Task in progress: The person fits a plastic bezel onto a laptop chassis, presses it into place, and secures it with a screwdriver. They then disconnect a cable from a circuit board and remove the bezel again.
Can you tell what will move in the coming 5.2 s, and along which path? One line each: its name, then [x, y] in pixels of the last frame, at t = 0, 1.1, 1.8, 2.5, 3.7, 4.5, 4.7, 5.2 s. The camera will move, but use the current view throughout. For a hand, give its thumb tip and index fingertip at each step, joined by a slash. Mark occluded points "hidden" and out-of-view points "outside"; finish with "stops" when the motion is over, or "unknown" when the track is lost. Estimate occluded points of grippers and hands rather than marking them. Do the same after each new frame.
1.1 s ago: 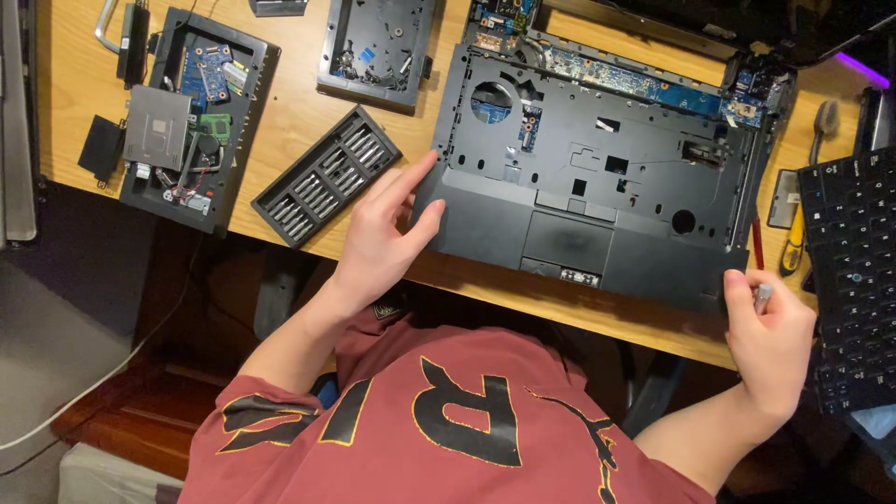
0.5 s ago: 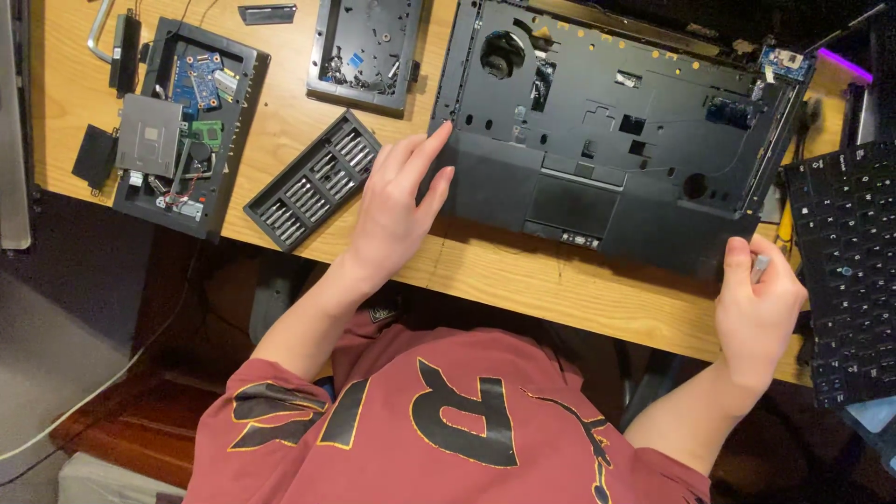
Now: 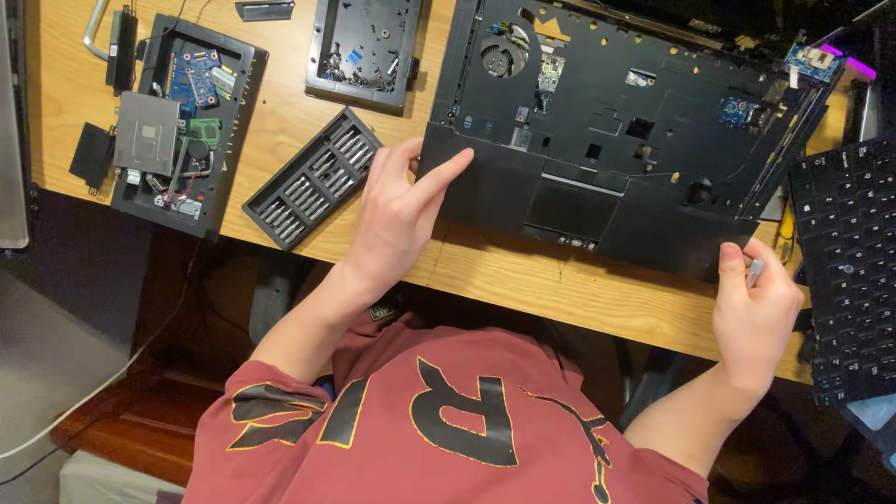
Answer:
black plastic laptop palmrest bezel: [610, 137] [613, 148] [629, 138] [626, 131] [602, 136] [598, 138] [596, 137] [608, 137]
silver precision screwdriver: [755, 273] [774, 287] [760, 275] [761, 279] [756, 277] [751, 265] [740, 259] [726, 278]
left hand: [441, 186]/[466, 150] [460, 195]/[469, 156] [461, 182]/[463, 139] [459, 183]/[457, 135] [456, 188]/[460, 145] [466, 182]/[464, 136] [469, 185]/[463, 136] [477, 193]/[469, 134]
right hand: [726, 245]/[734, 249] [748, 260]/[750, 263] [734, 246]/[755, 243] [726, 247]/[748, 243] [724, 253]/[740, 250] [735, 239]/[751, 228] [721, 251]/[737, 237] [701, 253]/[718, 235]

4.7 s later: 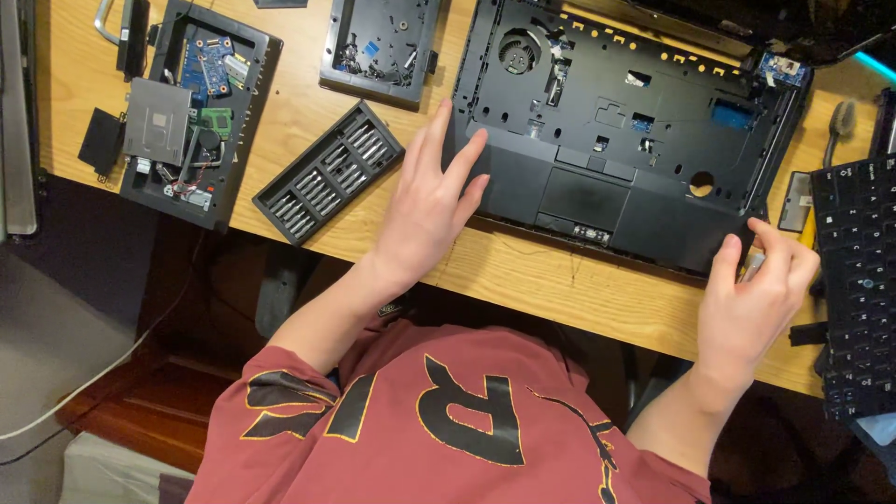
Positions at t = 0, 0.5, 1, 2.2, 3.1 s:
black plastic laptop palmrest bezel: [613, 136] [626, 136] [635, 125] [648, 131] [648, 131]
silver precision screwdriver: [753, 265] [740, 283] hidden hidden [603, 218]
left hand: [482, 181]/[478, 132] [490, 190]/[484, 130] [488, 219]/[488, 130] [511, 215]/[529, 139] [599, 248]/[613, 231]
right hand: [734, 256]/[752, 242] [714, 257]/[732, 240] [674, 264]/[717, 233] [662, 253]/[684, 228] outside/[855, 120]

